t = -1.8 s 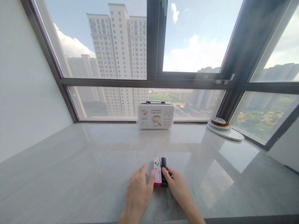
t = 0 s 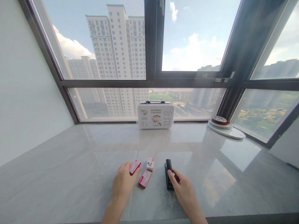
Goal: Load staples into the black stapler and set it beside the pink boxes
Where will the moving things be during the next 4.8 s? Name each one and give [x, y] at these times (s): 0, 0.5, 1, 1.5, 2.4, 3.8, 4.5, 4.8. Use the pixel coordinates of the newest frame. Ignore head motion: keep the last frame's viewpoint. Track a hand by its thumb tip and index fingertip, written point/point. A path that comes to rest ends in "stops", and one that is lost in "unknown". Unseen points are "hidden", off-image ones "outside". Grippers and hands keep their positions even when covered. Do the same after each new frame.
black stapler: [169, 174] [169, 175] [173, 177] [154, 179] [166, 176] [166, 176] [167, 176] [158, 175]
pink staple box with red label: [145, 179] [145, 179] [147, 181] [156, 195] [157, 191] [154, 190] [158, 189] [158, 189]
left hand: [137, 168]/[135, 167] [127, 183]/[124, 176] [151, 183]/[148, 176] [158, 207]/[159, 182] [151, 201]/[152, 189] [150, 197]/[147, 186] [155, 187]/[155, 180] [155, 186]/[155, 182]
right hand: [170, 172]/[168, 177] [169, 172]/[168, 172] [174, 173]/[171, 167] [150, 177]/[150, 173] [163, 184]/[166, 193] [162, 187]/[162, 189] [184, 176]/[183, 173] [159, 170]/[162, 169]

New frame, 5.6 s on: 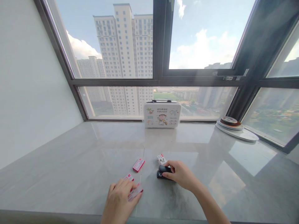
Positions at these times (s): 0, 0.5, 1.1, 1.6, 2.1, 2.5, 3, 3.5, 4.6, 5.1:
black stapler: [165, 173] [165, 173] [180, 174] [169, 172] [143, 174] [137, 171] stops
pink staple box with red label: [135, 192] [133, 184] hidden hidden hidden hidden [129, 177] stops
pink staple box: [139, 164] [139, 164] [146, 163] [153, 160] [131, 163] [127, 160] stops
pink staple box: [128, 179] [128, 181] hidden hidden hidden hidden hidden [122, 177] stops
small white box: [162, 160] [162, 160] [162, 160] [160, 161] [137, 164] [133, 162] stops
left hand: [139, 192]/[136, 191] [135, 186]/[135, 163] [153, 175]/[150, 162] [161, 171]/[161, 159] [137, 173]/[139, 162] [130, 169]/[134, 160] [124, 170]/[129, 160] [165, 180]/[168, 168] [164, 181]/[165, 168] unknown
right hand: [165, 175]/[165, 171] [165, 175]/[165, 171] [177, 167]/[181, 168] [167, 166]/[169, 167] [144, 169]/[144, 171] [137, 167]/[137, 168] [149, 163]/[147, 164] [172, 179]/[171, 165] [170, 180]/[170, 167] [170, 180]/[170, 167]

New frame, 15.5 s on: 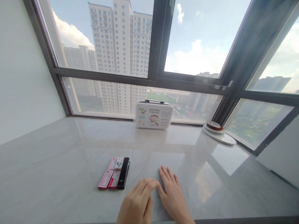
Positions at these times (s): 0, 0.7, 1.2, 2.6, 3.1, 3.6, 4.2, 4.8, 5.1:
black stapler: hidden [132, 168] [149, 168] [159, 169] [159, 169] [159, 169] [159, 169] [157, 170] [157, 170]
pink staple box with red label: [114, 179] [114, 179] [114, 179] [152, 189] [152, 187] [150, 187] [155, 190] [154, 187] [154, 187]
strip of staples: hidden hidden hidden hidden hidden [150, 180] [154, 188] [148, 171] [148, 170]
left hand: [150, 195]/[153, 182] [134, 202]/[139, 194] [147, 191]/[149, 176] [145, 195]/[147, 177] [144, 194]/[146, 178] [145, 194]/[146, 178] [147, 183]/[148, 182] [145, 179]/[143, 174] [145, 179]/[143, 174]
right hand: [159, 181]/[159, 169] [136, 171]/[132, 162] [147, 167]/[148, 164] [159, 184]/[162, 190] [158, 186]/[155, 187] [158, 184]/[155, 184] [158, 193]/[158, 184] [150, 172]/[146, 171] [150, 172]/[148, 169]

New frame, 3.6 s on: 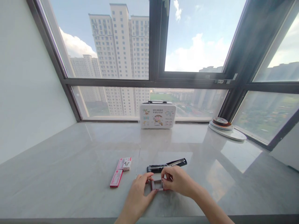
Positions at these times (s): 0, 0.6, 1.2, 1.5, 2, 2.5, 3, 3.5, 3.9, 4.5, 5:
black stapler: [166, 166] [166, 166] [164, 168] [164, 168] [167, 168] [158, 169] [169, 171] [165, 178] stops
pink staple box with red label: [158, 184] [163, 186] [162, 183] [162, 183] [162, 183] [162, 183] [166, 184] [158, 184] [160, 187] stops
pink staple box: [116, 178] [116, 178] [116, 178] [116, 178] [116, 178] [116, 178] [116, 178] [116, 178] [116, 178] [138, 186] [157, 183]
strip of staples: [157, 177] [162, 184] [156, 169] [156, 168] hidden hidden hidden hidden hidden hidden hidden
left hand: [154, 190]/[154, 175] [155, 180]/[156, 179] [153, 176]/[151, 172] [153, 176]/[151, 172] [153, 176]/[151, 171] [153, 176]/[152, 172] [157, 195]/[172, 186] [155, 197]/[155, 169] [142, 177]/[144, 167] [138, 194]/[139, 183] [144, 173]/[147, 165]
right hand: [166, 180]/[163, 180] [166, 189]/[166, 181] [157, 170]/[154, 169] [158, 170]/[156, 167] [177, 169]/[176, 173] [157, 169]/[160, 167] [166, 167]/[169, 166] [167, 174]/[162, 174] [169, 172]/[165, 169] [165, 177]/[164, 173] [165, 177]/[163, 172]

